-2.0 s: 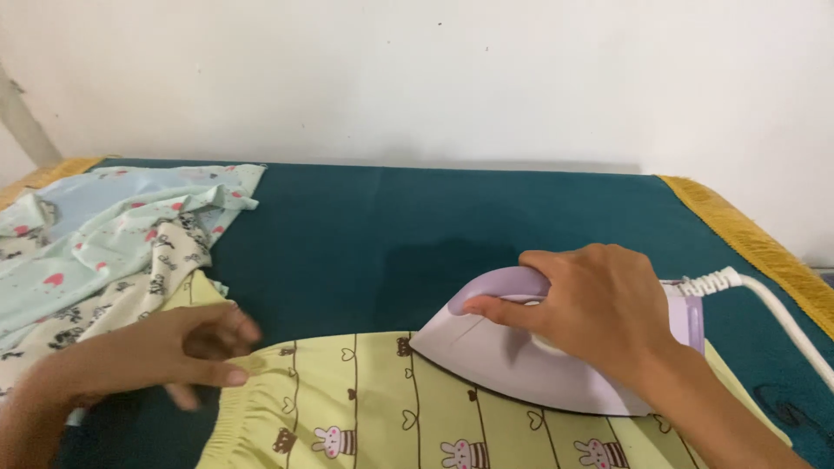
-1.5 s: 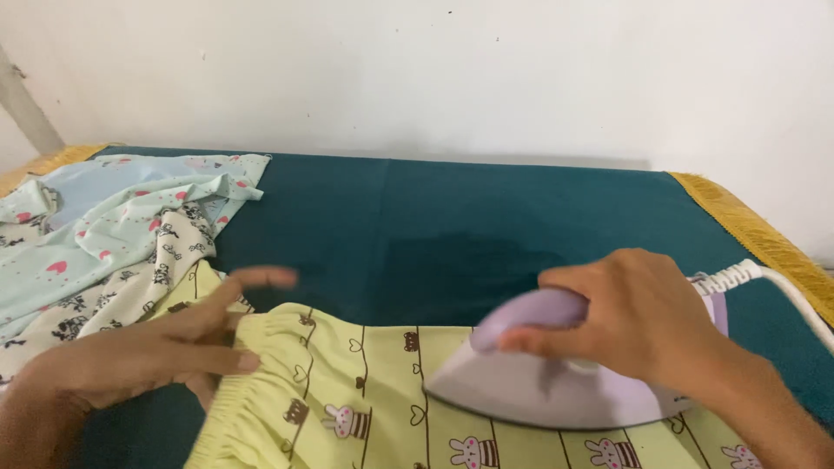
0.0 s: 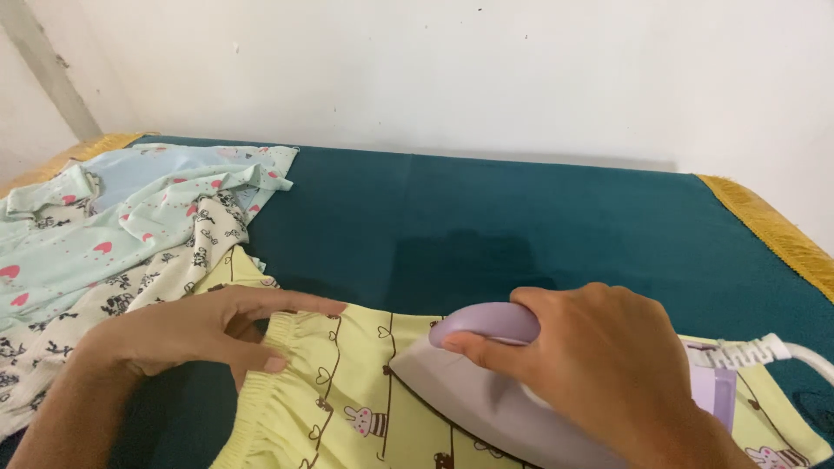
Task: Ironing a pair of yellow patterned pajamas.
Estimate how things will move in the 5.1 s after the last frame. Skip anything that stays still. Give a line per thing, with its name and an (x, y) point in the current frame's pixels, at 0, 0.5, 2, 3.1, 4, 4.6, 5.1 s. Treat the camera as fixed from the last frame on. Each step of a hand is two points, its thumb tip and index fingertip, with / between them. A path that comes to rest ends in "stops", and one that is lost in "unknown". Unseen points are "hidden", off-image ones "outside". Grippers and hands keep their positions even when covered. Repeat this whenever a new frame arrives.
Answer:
purple and white iron: (554, 391) (548, 382) (521, 370) (557, 407) (649, 430) (652, 430) (629, 403)
yellow patterned pajama pants: (424, 423) (427, 426) (428, 432) (417, 369) (467, 401) (475, 398) (454, 410)
left hand: (294, 363)/(336, 309) (297, 358)/(338, 297) (304, 363)/(344, 312) (299, 353)/(341, 314) (355, 315)/(350, 297) (380, 318)/(368, 269) (347, 332)/(323, 315)
right hand: (456, 354)/(521, 345) (454, 336)/(523, 342) (421, 323)/(490, 326) (461, 380)/(530, 377) (621, 441)/(652, 402) (616, 430)/(648, 397) (551, 367)/(614, 363)

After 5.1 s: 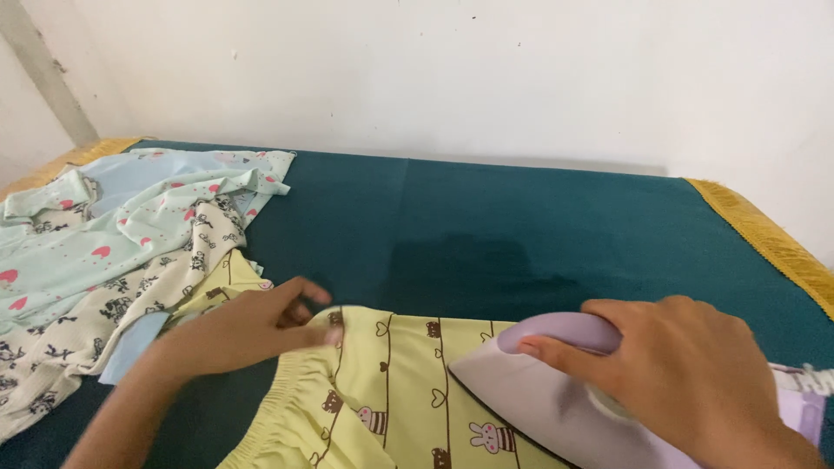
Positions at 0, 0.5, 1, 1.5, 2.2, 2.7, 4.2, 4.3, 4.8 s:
purple and white iron: (612, 397) (581, 378) (586, 419) (592, 400) (610, 435) (599, 429) (693, 386) (714, 389) (795, 407)
yellow patterned pajama pants: (443, 404) (447, 406) (437, 386) (435, 401) (451, 394) (443, 395) (463, 402) (463, 403) (470, 403)
left hand: (342, 329)/(319, 313) (322, 330)/(334, 290) (326, 329)/(346, 309) (320, 334)/(345, 301) (315, 337)/(346, 303) (324, 336)/(352, 300) (322, 340)/(346, 312) (330, 339)/(345, 313) (327, 338)/(336, 315)
right hand: (538, 362)/(599, 359) (483, 314)/(551, 339) (500, 409)/(552, 392) (501, 366)/(557, 352) (563, 447)/(606, 415) (515, 424)/(553, 390) (605, 328)/(676, 346) (623, 324)/(693, 350) (789, 342)/(830, 347)

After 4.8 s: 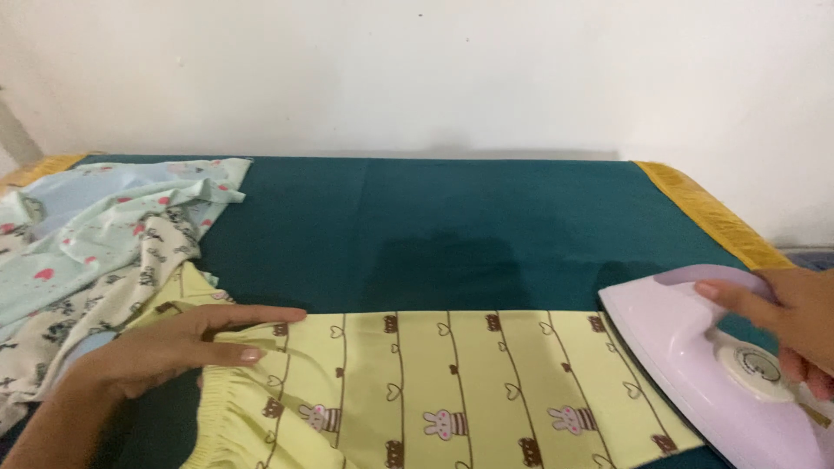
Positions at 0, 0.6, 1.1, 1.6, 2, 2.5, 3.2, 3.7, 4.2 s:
purple and white iron: (723, 358) (737, 375) (733, 368) (713, 357) (697, 349) (724, 377) (707, 351) (709, 357) (716, 369)
right hand: (714, 300)/(749, 301) (735, 294)/(749, 344) (720, 308)/(713, 259) (697, 304)/(675, 254) (673, 287)/(655, 248) (704, 335)/(680, 279) (680, 295)/(664, 252) (692, 314)/(663, 260) (747, 330)/(698, 269)

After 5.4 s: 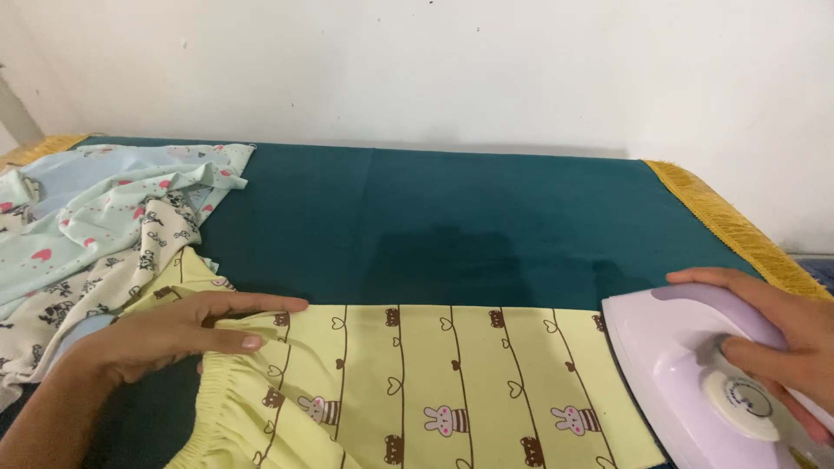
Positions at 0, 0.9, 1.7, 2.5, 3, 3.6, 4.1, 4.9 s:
purple and white iron: (717, 378) (675, 367) (644, 355) (661, 390) (634, 358) (650, 392) (623, 361) (622, 394)
right hand: (710, 351)/(674, 285) (663, 328)/(640, 276) (614, 297)/(594, 255) (639, 354)/(624, 296) (604, 296)/(588, 256) (630, 355)/(610, 298) (590, 308)/(572, 265) (601, 361)/(579, 307)

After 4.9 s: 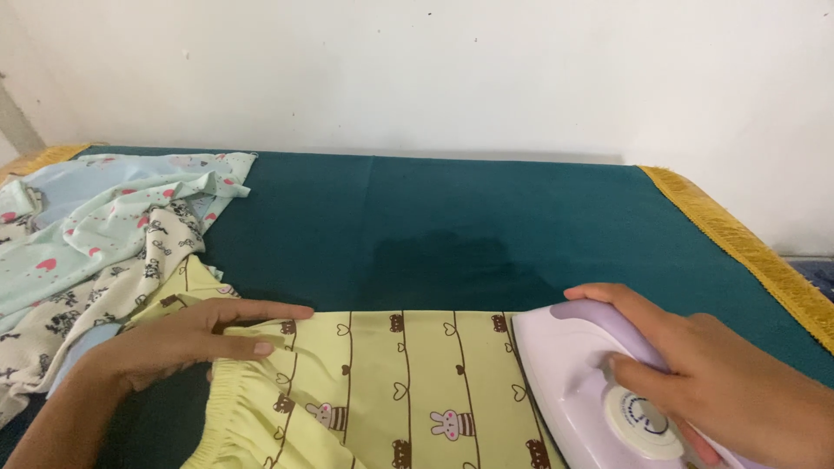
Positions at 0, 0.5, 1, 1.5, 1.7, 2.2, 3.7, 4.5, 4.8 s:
purple and white iron: (619, 393) (595, 362) (600, 391) (605, 385) (604, 367) (596, 353) (653, 385) (649, 355) (681, 373)
right hand: (598, 362)/(576, 310) (558, 300)/(544, 262) (573, 355)/(558, 299) (579, 347)/(562, 291) (568, 310)/(553, 265) (558, 299)/(548, 256) (627, 342)/(614, 293) (618, 290)/(607, 249) (663, 321)/(645, 275)

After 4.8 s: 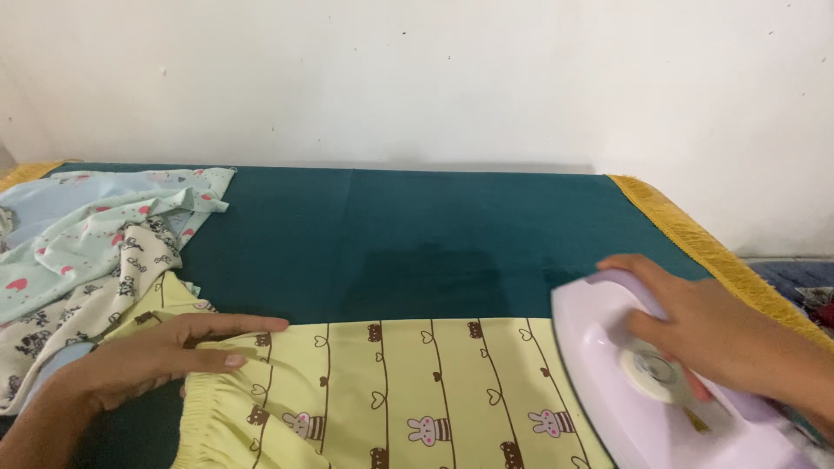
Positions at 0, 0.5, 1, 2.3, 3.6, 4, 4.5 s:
purple and white iron: (652, 371) (682, 360) (693, 367) (683, 372) (613, 404) (585, 375) (586, 387)
right hand: (632, 322)/(616, 278) (666, 303)/(647, 262) (675, 317)/(656, 272) (681, 333)/(651, 282) (598, 378)/(581, 323) (545, 336)/(533, 288) (562, 361)/(543, 309)

